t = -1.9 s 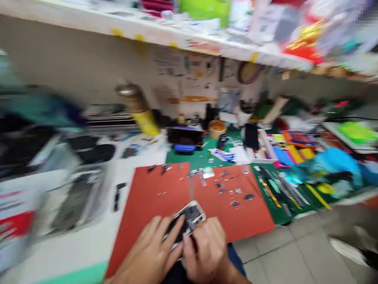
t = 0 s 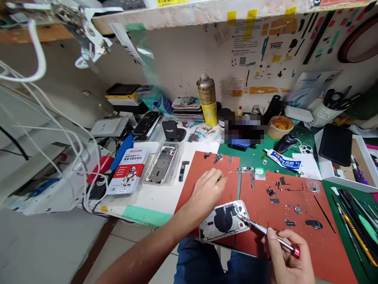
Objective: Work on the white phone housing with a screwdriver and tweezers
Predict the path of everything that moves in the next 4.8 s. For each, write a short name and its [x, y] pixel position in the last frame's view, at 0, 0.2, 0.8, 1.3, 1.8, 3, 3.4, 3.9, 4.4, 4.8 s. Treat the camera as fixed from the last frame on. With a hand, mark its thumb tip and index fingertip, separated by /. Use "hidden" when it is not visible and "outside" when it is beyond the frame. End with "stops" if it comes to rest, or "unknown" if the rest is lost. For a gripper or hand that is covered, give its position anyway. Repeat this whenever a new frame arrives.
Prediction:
white phone housing: [224, 220] [224, 220] [225, 220] [227, 221] [230, 219] [231, 216] stops
silver screwdriver with red cap: [270, 234] [273, 236] [274, 240] [260, 243] [255, 237] [250, 230] [246, 224] [245, 223] [247, 227] [247, 226]
left hand: [223, 180]/[225, 185] [222, 181]/[224, 185] [231, 243]/[230, 208] [227, 239]/[230, 215] [232, 230]/[235, 210] [235, 230]/[235, 209] stops
right hand: [268, 229]/[279, 233] [272, 230]/[281, 234] [273, 235]/[285, 243] [254, 239]/[265, 242] [248, 235]/[255, 238] [245, 228]/[248, 230] [242, 228]/[244, 227] [242, 227]/[243, 228] stops

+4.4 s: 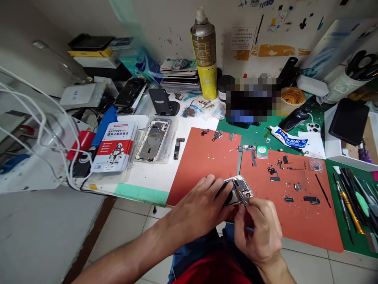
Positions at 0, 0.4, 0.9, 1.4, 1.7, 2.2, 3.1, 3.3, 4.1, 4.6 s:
silver screwdriver with red cap: [246, 204] [246, 203] [247, 202] [249, 206] [268, 207] [257, 205] [254, 204] [255, 204] [247, 204] [248, 204]
right hand: [241, 206]/[243, 208] [241, 205]/[244, 208] [241, 205]/[247, 205] [243, 205]/[250, 207] [257, 205]/[273, 205] [248, 202]/[259, 204] [247, 206]/[256, 209] [247, 205]/[257, 209] [242, 207]/[244, 211] [241, 207]/[249, 209]

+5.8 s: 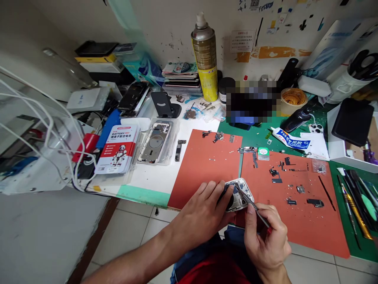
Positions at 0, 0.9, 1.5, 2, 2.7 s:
silver screwdriver with red cap: [253, 206] [251, 210] [254, 210] [268, 213] [275, 220]
left hand: [234, 212]/[232, 188] [234, 212]/[232, 189] [234, 212]/[232, 189] [230, 194]/[235, 194] [226, 158]/[228, 161]
right hand: [248, 208]/[256, 212] [247, 211]/[251, 217] [249, 211]/[258, 218] [271, 211]/[279, 217] [273, 215]/[282, 222]

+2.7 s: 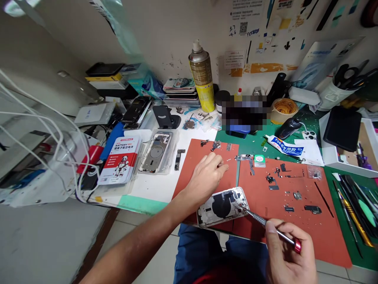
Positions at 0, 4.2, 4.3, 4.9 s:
white phone housing: [223, 207] [229, 201] [227, 204] [226, 203]
silver screwdriver with red cap: [272, 228] [249, 206] [247, 211] [247, 213]
left hand: [223, 166]/[226, 169] [223, 217]/[229, 202] [224, 215]/[230, 200] [226, 219]/[228, 207]
right hand: [269, 223]/[279, 230] [241, 216]/[245, 212] [244, 215]/[245, 217] [242, 215]/[245, 219]

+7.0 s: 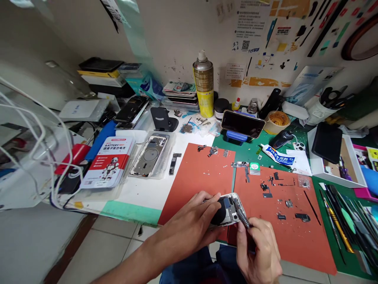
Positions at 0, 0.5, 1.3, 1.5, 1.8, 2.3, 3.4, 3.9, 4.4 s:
silver screwdriver with red cap: [245, 222] [246, 222] [245, 222] [245, 222] [246, 223] [247, 226] [266, 232] hidden hidden
left hand: [219, 227]/[225, 208] [220, 227]/[226, 208] [220, 227]/[225, 209] [220, 228]/[225, 209] [220, 228]/[225, 209] [220, 228]/[224, 210] [224, 177]/[225, 180] [224, 173]/[227, 173] [205, 226]/[205, 203]
right hand: [241, 223]/[244, 231] [243, 223]/[246, 232] [241, 225]/[244, 231] [241, 225]/[245, 231] [242, 224]/[246, 229] [244, 224]/[249, 233] [268, 228]/[275, 232] unknown

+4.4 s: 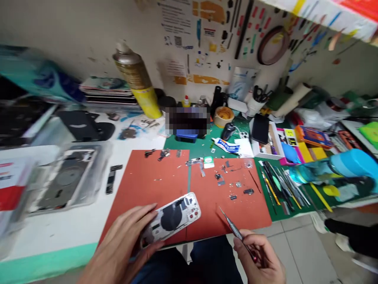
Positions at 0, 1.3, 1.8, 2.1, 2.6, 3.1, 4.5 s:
white phone housing: [171, 219] [158, 264] outside outside outside outside [173, 268]
left hand: [156, 239]/[155, 214] outside/[117, 268] [142, 283]/[184, 247] outside/[181, 247] outside/[186, 243] outside/[186, 249] [167, 241]/[176, 219]

